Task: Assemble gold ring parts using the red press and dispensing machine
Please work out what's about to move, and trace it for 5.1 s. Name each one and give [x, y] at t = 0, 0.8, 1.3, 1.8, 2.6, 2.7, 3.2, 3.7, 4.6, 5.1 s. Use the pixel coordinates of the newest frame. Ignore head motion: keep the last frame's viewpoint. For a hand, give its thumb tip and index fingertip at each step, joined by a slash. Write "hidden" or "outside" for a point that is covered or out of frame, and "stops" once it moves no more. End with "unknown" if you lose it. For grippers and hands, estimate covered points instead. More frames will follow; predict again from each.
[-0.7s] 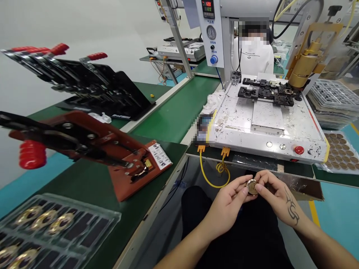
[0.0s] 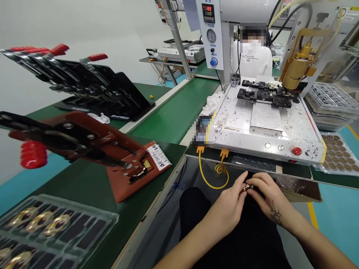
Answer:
gold ring part: [248, 187] [235, 185] [220, 175] [182, 166] [142, 164] [132, 172] [131, 179] stops
gold ring part: [138, 174] [138, 174] [138, 174] [138, 174] [108, 182] [71, 199] hidden hidden hidden hidden
gold ring part: [58, 223] [58, 223] [58, 223] [58, 223] [58, 223] [58, 223] [58, 223] [58, 223] [58, 223] [51, 225]
red press lever handle: [34, 154] [34, 154] [32, 164] outside hidden hidden hidden outside [19, 156] [19, 156]
left hand: [247, 193]/[250, 173] [237, 187]/[236, 189] [47, 151]/[44, 180] unknown
right hand: [251, 189]/[246, 186] [239, 195]/[231, 180] [224, 182]/[219, 170] [184, 173]/[182, 161] [143, 171]/[144, 166] [134, 175]/[137, 169] [105, 146]/[131, 152] unknown

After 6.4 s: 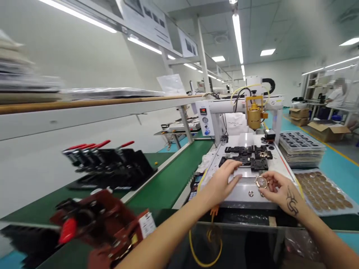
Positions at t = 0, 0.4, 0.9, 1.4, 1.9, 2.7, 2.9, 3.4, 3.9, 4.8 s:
gold ring part: [261, 182] [309, 179] [271, 152] [260, 152] [259, 147] stops
gold ring part: [264, 155] [265, 152] [258, 139] [229, 156] [246, 218] [256, 234] [256, 237] [254, 236] [246, 226] [240, 228]
left hand: [242, 175]/[245, 165] [266, 156]/[262, 154] [261, 144]/[259, 143] [231, 163]/[232, 157] [245, 228]/[247, 216] [257, 248]/[261, 231] [257, 250]/[261, 235] [254, 249]/[257, 236] [247, 235]/[250, 224] [248, 241]/[242, 224]
right hand: [259, 189]/[259, 179] [305, 184]/[304, 175] [269, 157]/[270, 154] [260, 153]/[262, 154] [289, 181]/[294, 179] [263, 220]/[258, 217] [260, 226]/[256, 219] [273, 254]/[263, 251] [267, 228]/[261, 221] [257, 223]/[262, 227]

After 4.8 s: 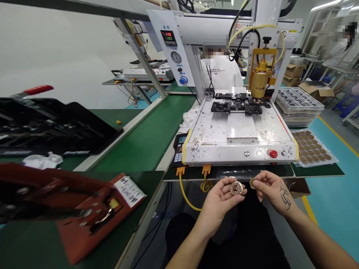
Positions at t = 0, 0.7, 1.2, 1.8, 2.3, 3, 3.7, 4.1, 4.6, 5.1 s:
gold ring part: [236, 188] [229, 202] [230, 204] [231, 205] [231, 206] [232, 207] stops
small brown disc: [253, 183] [252, 197] [252, 200] [248, 202] [246, 202] [248, 201] stops
left hand: [244, 198]/[236, 182] [224, 203]/[231, 190] [225, 205]/[232, 191] [224, 204]/[232, 193] [226, 206]/[233, 192] [226, 207]/[233, 194] stops
right hand: [253, 181]/[256, 183] [253, 192]/[257, 199] [253, 193]/[256, 201] [249, 195]/[255, 204] [247, 197]/[253, 206] [249, 196]/[254, 206] stops

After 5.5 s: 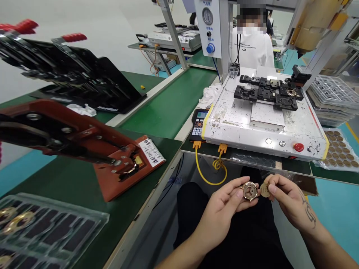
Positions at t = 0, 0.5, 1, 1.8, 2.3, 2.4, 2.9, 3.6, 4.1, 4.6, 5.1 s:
gold ring part: [130, 170] [130, 170] [130, 170] [130, 170] [130, 170] [130, 170] [130, 170] [130, 170] [96, 180] hidden hidden
gold ring part: [250, 191] [251, 191] [251, 190] [244, 186] [233, 183] [228, 186] [177, 175] [141, 163] [121, 168] [119, 177] [119, 177]
red press lever handle: outside outside outside outside outside outside [5, 162] outside outside [0, 102] outside
small brown disc: [265, 190] [254, 192] [251, 192] [245, 186] [234, 181] [229, 185] [183, 171] [148, 160] hidden hidden hidden
left hand: [244, 189]/[251, 179] [247, 190]/[251, 178] [247, 190]/[252, 178] [246, 192]/[244, 172] [235, 186]/[234, 187] [230, 187]/[230, 187] outside [73, 181]/[65, 188] [90, 190]/[95, 183] unknown
right hand: [270, 185]/[272, 196] [259, 187]/[263, 196] [255, 187]/[259, 195] [249, 189]/[244, 183] [235, 186]/[235, 175] [230, 195]/[224, 177] [192, 180]/[177, 167] [148, 168]/[143, 160] [132, 170]/[124, 166] [11, 100]/[56, 118] outside

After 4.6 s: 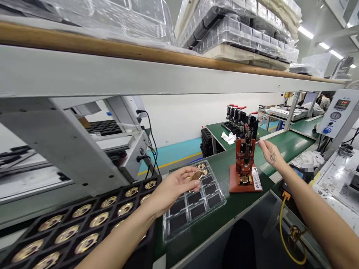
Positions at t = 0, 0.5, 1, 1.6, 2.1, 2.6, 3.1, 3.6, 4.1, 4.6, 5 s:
gold ring part: [197, 176] [208, 188] [235, 210] [233, 218] [94, 265] [111, 260] [111, 260] hidden hidden hidden hidden
gold ring part: [194, 187] [194, 187] [194, 187] [194, 187] [194, 187] [194, 188] [246, 186] outside hidden outside outside
red press lever handle: [256, 140] [250, 153] [252, 154] [252, 154] [252, 154] [252, 154] [252, 154] [252, 154] hidden hidden hidden
left hand: [204, 180]/[201, 172] [213, 196]/[210, 182] [240, 222]/[242, 204] [232, 219]/[229, 215] [108, 256]/[105, 263] [194, 188]/[191, 192] [246, 187]/[250, 190] outside outside outside outside
right hand: [258, 140]/[253, 146] [254, 163]/[245, 159] [239, 204]/[233, 208] [243, 216]/[238, 214] [255, 227]/[251, 219] [261, 230]/[256, 226] [296, 221]/[283, 214] outside unknown

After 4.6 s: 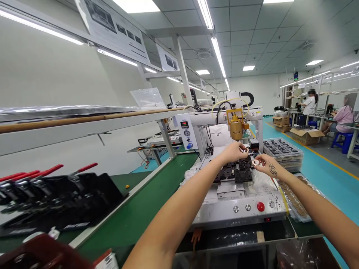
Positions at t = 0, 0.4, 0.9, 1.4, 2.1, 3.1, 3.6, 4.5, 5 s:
gold ring part: [245, 150] [220, 166] [240, 218] outside [229, 264] [225, 249] [239, 243] outside outside
gold ring part: [256, 161] [245, 162] [242, 159] stops
small brown disc: hidden hidden hidden [236, 235] hidden hidden [255, 233] [220, 268] outside
clear plastic strip with brown discs: hidden hidden hidden [234, 239] [228, 244] [234, 243] [243, 238] [221, 239] [221, 239]
left hand: [247, 155]/[246, 153] [222, 174]/[222, 169] [241, 232]/[244, 220] outside outside/[235, 264] [228, 261]/[231, 246] [241, 253]/[242, 243] outside/[211, 265] outside/[212, 268]
right hand: [255, 166]/[255, 161] [245, 166]/[247, 165] [257, 166]/[256, 164] [260, 236]/[257, 234] [243, 254]/[236, 248] [251, 246]/[245, 242] [261, 234]/[260, 233] [229, 261]/outside outside

